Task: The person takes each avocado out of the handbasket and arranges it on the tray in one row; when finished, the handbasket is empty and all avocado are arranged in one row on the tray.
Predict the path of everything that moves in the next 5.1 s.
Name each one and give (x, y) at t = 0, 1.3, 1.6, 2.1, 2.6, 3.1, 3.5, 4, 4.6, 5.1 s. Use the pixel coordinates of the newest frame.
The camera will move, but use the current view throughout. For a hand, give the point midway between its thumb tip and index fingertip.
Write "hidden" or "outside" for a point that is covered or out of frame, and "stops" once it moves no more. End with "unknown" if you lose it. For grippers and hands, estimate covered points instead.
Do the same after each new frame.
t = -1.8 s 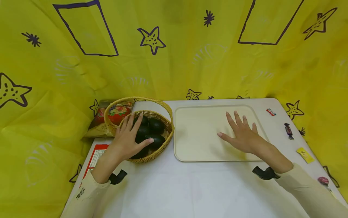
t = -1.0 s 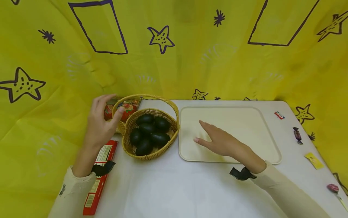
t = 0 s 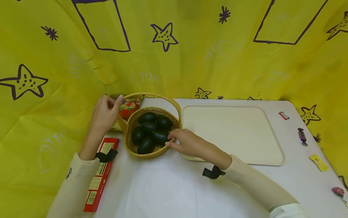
dark green avocado: (161, 137) (160, 136) (160, 136) (160, 135) (159, 133) (158, 125) (159, 126) (159, 126) (164, 130) (183, 133)
right hand: (169, 143) (163, 136) (165, 138) (163, 136) (160, 135) (156, 123) (159, 125) (161, 127) (166, 130) (184, 134)

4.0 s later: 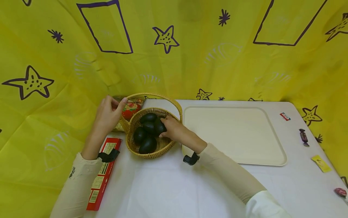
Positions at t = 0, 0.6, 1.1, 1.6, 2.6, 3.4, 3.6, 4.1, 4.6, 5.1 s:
dark green avocado: (160, 126) (165, 129) (183, 132) (196, 128) (191, 127) stops
right hand: (162, 127) (167, 130) (185, 134) (199, 130) (192, 127) (194, 128) (195, 128) (193, 131) (171, 136) (156, 131)

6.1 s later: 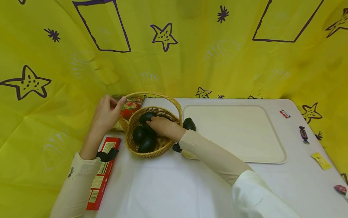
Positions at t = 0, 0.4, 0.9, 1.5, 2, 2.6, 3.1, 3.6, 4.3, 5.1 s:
dark green avocado: (150, 129) (151, 129) (151, 131) (151, 130) (153, 128) (155, 131) (167, 133) (186, 134) (203, 126) (204, 127)
right hand: (154, 128) (154, 130) (155, 130) (155, 132) (154, 127) (156, 131) (170, 134) (190, 135) (207, 128) (207, 127)

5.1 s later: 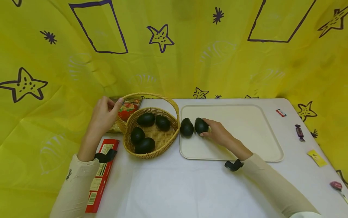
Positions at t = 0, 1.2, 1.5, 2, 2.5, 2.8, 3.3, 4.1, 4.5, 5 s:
right hand: (204, 127) (204, 127) (196, 128) (176, 136) (155, 132) (151, 126) (158, 125) (162, 123) (165, 126) (164, 129)

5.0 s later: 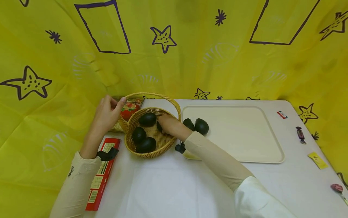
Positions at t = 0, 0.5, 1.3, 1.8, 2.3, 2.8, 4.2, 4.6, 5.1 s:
dark green avocado: (160, 127) (158, 125) (160, 128) (173, 129) (187, 131) (213, 121) (216, 127) stops
right hand: (165, 129) (161, 130) (162, 129) (176, 129) (192, 132) (218, 122) (220, 128) (221, 128) (203, 129)

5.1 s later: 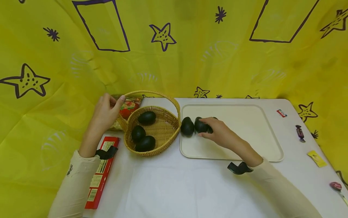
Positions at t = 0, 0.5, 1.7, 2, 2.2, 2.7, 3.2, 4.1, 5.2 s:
dark green avocado: (147, 117) (147, 117) (144, 119) (145, 118) (144, 119) (144, 120) (144, 122) (150, 122) (168, 128)
right hand: (202, 128) (169, 134) (149, 117) (150, 118) (150, 119) (147, 121) (148, 123) (152, 126) (172, 129)

